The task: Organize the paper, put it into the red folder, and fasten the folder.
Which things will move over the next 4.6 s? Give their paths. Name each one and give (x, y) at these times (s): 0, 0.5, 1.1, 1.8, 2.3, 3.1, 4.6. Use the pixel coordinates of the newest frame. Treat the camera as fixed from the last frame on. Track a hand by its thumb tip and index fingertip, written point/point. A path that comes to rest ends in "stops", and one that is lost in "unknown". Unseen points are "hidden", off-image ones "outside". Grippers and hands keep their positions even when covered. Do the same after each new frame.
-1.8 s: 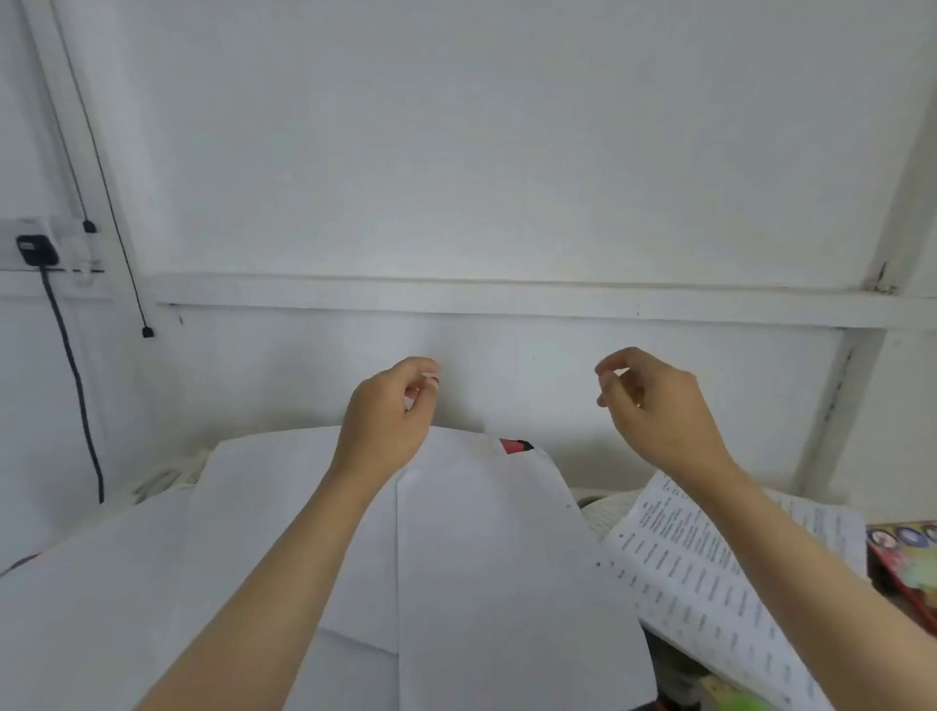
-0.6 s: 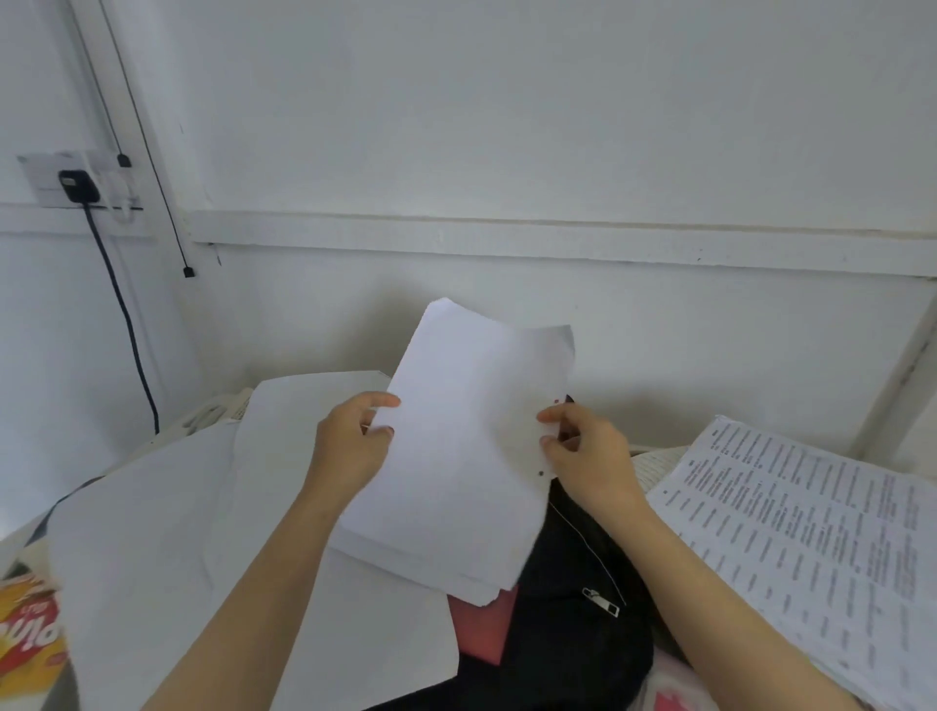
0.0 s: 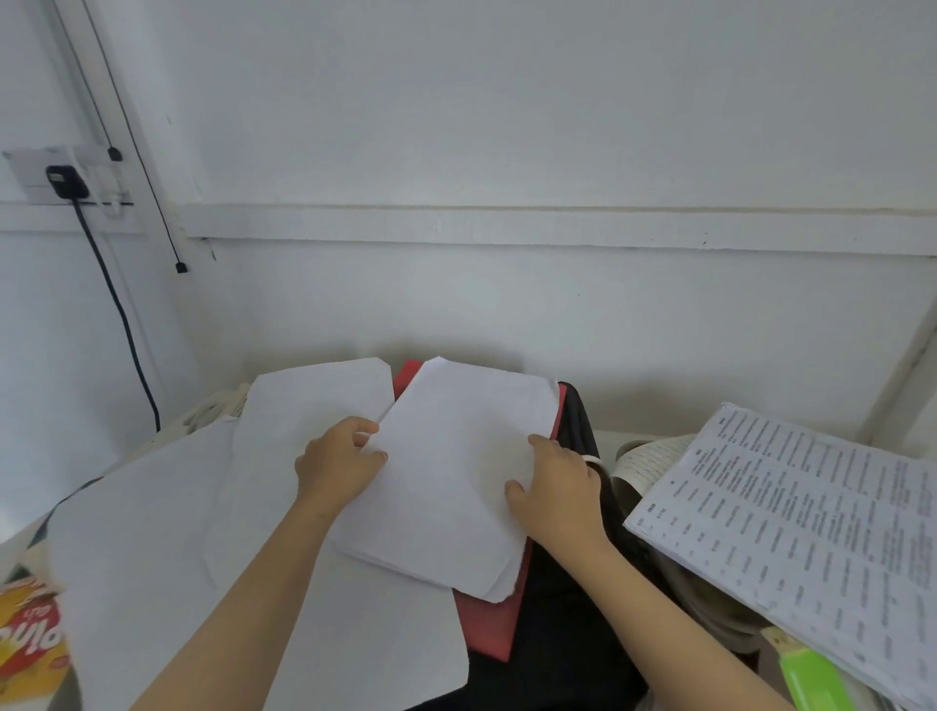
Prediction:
stack of blank white paper: (447, 476) (389, 477) (330, 580) (307, 540) (319, 450) (319, 358) (192, 572)
left hand: (383, 452)/(377, 430) (309, 439)/(325, 416) (243, 599)/(234, 567) (211, 550)/(233, 514) (234, 475)/(252, 435) (247, 443)/(262, 381) (109, 619)/(105, 584)
right hand: (512, 473)/(529, 432) (481, 447)/(464, 421) (406, 517)/(410, 488) (411, 484)/(374, 469) (388, 420)/(389, 401) (412, 403)/(374, 382) (280, 517)/(262, 503)

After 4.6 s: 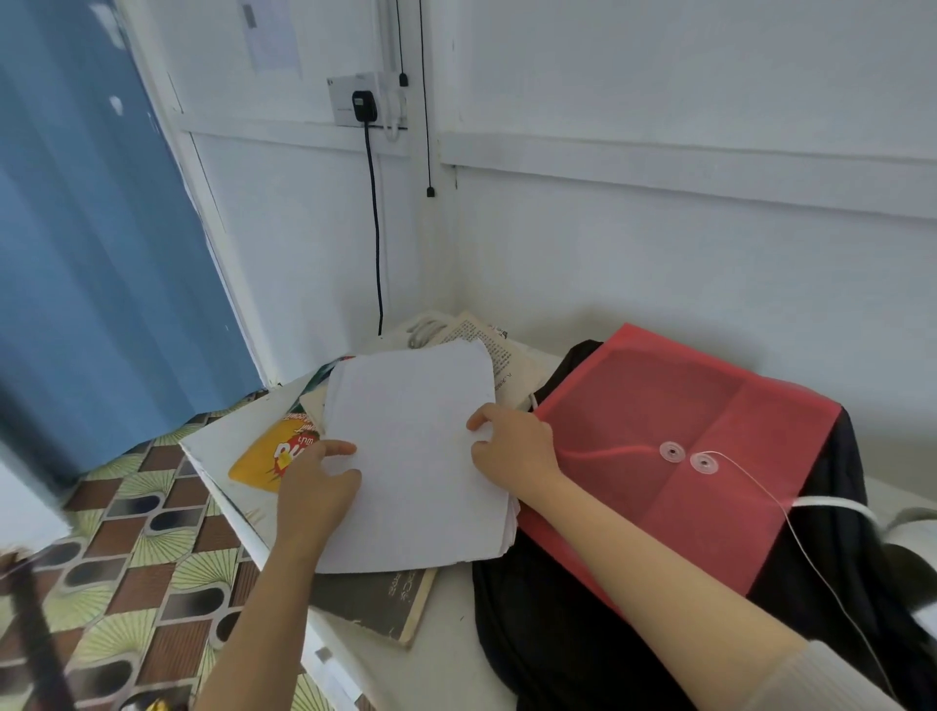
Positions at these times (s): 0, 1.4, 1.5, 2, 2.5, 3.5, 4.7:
stack of blank white paper: (414, 457) (549, 329) (545, 343) (566, 344) (666, 439) outside outside
red plastic string-tie folder: (674, 462) (674, 462) (674, 462) (674, 462) (674, 462) (600, 465) (532, 524)
left hand: (352, 468)/(352, 440) (494, 423)/(518, 409) (495, 432)/(518, 410) (506, 429)/(522, 407) (543, 441)/(543, 406) (575, 587)/(656, 500) (603, 703)/(625, 561)
right hand: (483, 438)/(468, 419) (631, 423)/(602, 401) (630, 430)/(601, 408) (642, 433)/(613, 408) (709, 494)/(703, 444) outside outside

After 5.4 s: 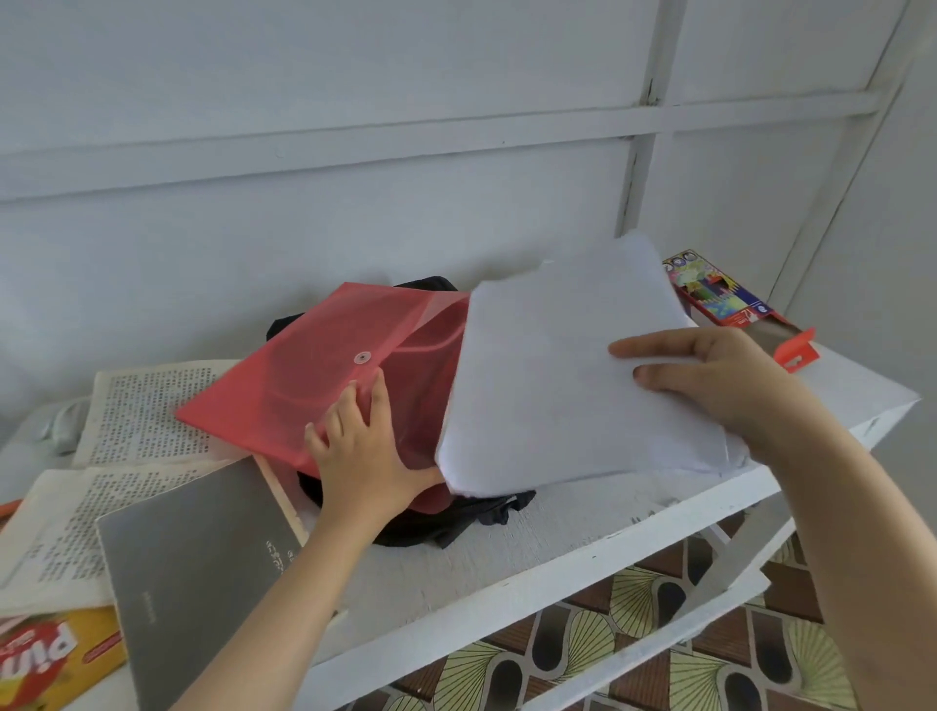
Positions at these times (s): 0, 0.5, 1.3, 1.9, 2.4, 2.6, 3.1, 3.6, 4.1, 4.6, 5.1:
stack of blank white paper: (578, 378) (542, 372) (460, 401) (456, 406) (451, 411) (452, 409) (451, 385) (437, 393) (413, 423) hidden hidden
red plastic string-tie folder: (344, 378) (344, 378) (322, 386) (322, 382) (355, 379) (362, 376) (392, 380) (397, 379) (398, 388) (412, 384) (419, 356)
left hand: (446, 461)/(372, 368) (444, 488)/(388, 366) (442, 512)/(402, 394) (431, 519)/(373, 389) (457, 525)/(404, 384) (448, 523)/(397, 381) (460, 533)/(416, 380) (440, 544)/(413, 384) (406, 485)/(411, 427) (353, 337)/(385, 343) (531, 331)/(505, 303)
right hand: (634, 367)/(613, 344) (589, 358)/(566, 343) (515, 403)/(496, 380) (530, 399)/(516, 369) (507, 404)/(493, 374) (503, 404)/(499, 366) (475, 403)/(475, 367) (458, 407)/(459, 368) (550, 404)/(503, 405) (620, 346)/(598, 309) (657, 319)/(678, 326)

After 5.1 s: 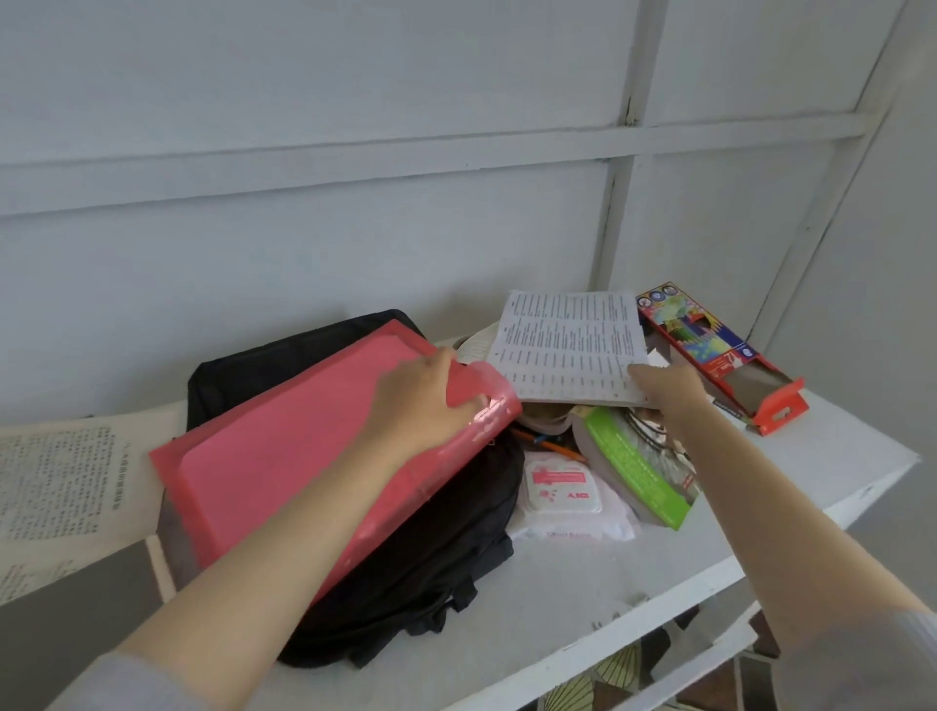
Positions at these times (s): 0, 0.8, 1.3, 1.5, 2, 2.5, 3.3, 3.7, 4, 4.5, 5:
red plastic string-tie folder: (322, 447) (284, 547) (284, 547) (284, 547) (284, 547) (284, 547) (277, 507) (230, 563) (263, 535) (286, 519) (282, 521)
stack of printed paper: (574, 346) (574, 326) (515, 342) (462, 393) (332, 313) (291, 377) (471, 371) (510, 446) (563, 553) (582, 598) (591, 666)
left hand: (482, 390)/(456, 354) (486, 331)/(480, 311) (439, 299)/(423, 273) (389, 385)/(416, 323) (236, 379)/(259, 332) (236, 472)/(236, 409) (335, 593)/(287, 473) (384, 632)/(409, 640) (331, 609)/(334, 566) (322, 563)/(341, 509) (319, 549)/(346, 489)
right hand: (631, 370)/(654, 375) (641, 350)/(634, 315) (608, 360)/(591, 301) (558, 412)/(529, 349) (430, 372)/(382, 349) (383, 438)/(343, 391) (523, 415)/(535, 368) (579, 477)/(559, 428) (647, 577)/(601, 513) (661, 621)/(610, 551) (684, 647)/(620, 576)

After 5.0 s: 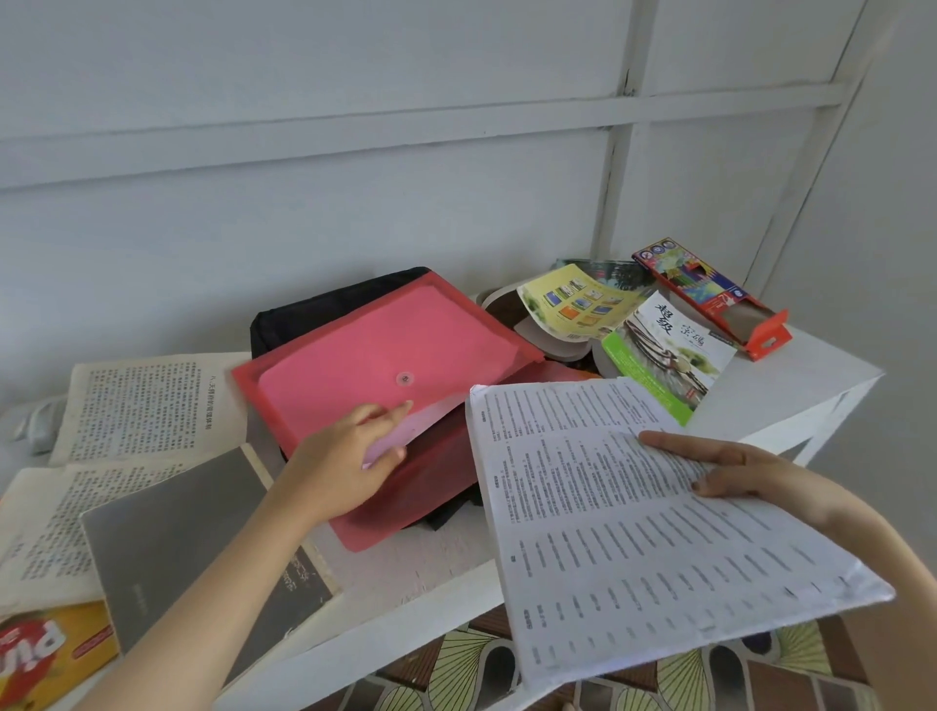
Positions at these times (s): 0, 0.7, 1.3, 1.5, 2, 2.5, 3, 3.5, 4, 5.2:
stack of blank white paper: (417, 421) (427, 382) (404, 387) (425, 361) (407, 407) hidden hidden hidden hidden hidden
red plastic string-tie folder: (388, 388) (392, 383) (366, 369) (377, 362) (368, 375) (360, 371) (367, 378) (377, 381) (377, 381) (380, 390)
stack of printed paper: (622, 506) (620, 497) (586, 437) (582, 466) (513, 397) (474, 397) (458, 411) (443, 405) (421, 408) (384, 388)
left hand: (396, 437)/(414, 392) (393, 514)/(375, 372) (427, 490)/(387, 360) (430, 490)/(385, 354) (429, 510)/(392, 377) (422, 515)/(385, 379) (401, 505)/(385, 388) (424, 540)/(390, 392) (418, 557)/(389, 398) (312, 464)/(361, 428)
right hand: (694, 483)/(642, 441) (698, 483)/(635, 431) (655, 419)/(613, 363) (627, 433)/(588, 389) (582, 402)/(557, 359) (550, 390)/(544, 341) (488, 414)/(489, 382) (472, 420)/(466, 372) (433, 405)/(433, 367) (485, 408)/(474, 402)

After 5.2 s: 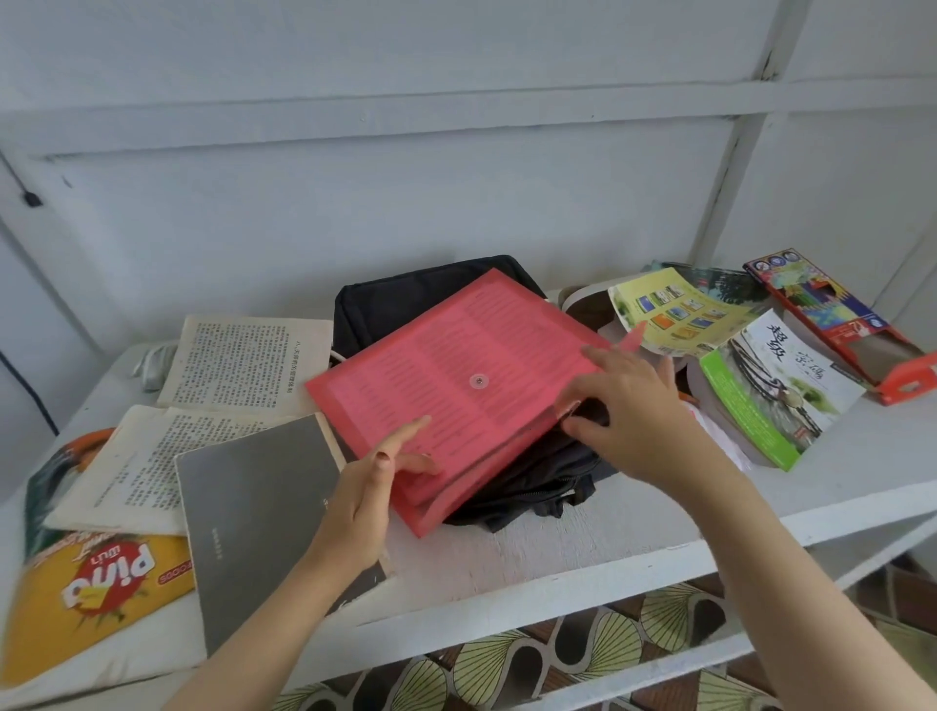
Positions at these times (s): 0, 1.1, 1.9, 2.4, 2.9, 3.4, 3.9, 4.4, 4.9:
red plastic string-tie folder: (466, 388) (473, 373) (481, 378) (477, 379) (476, 382) (474, 381) (476, 380) (480, 381) (484, 380)
stack of printed paper: (461, 381) (463, 358) stops
left hand: (387, 451)/(433, 418) (497, 419)/(478, 378) (486, 433)/(472, 388) (489, 437)/(475, 393) (492, 440)/(478, 396) (488, 436)/(480, 391) (490, 436)/(478, 390) (491, 438)/(479, 391) (496, 447)/(429, 371)
right hand: (565, 418)/(553, 409) (513, 380)/(510, 379) (488, 393)/(514, 389) (494, 378)/(511, 381) (451, 391)/(453, 388) (461, 380)/(463, 375) (500, 366)/(486, 375) (551, 427)/(536, 416) (456, 395)/(448, 403)

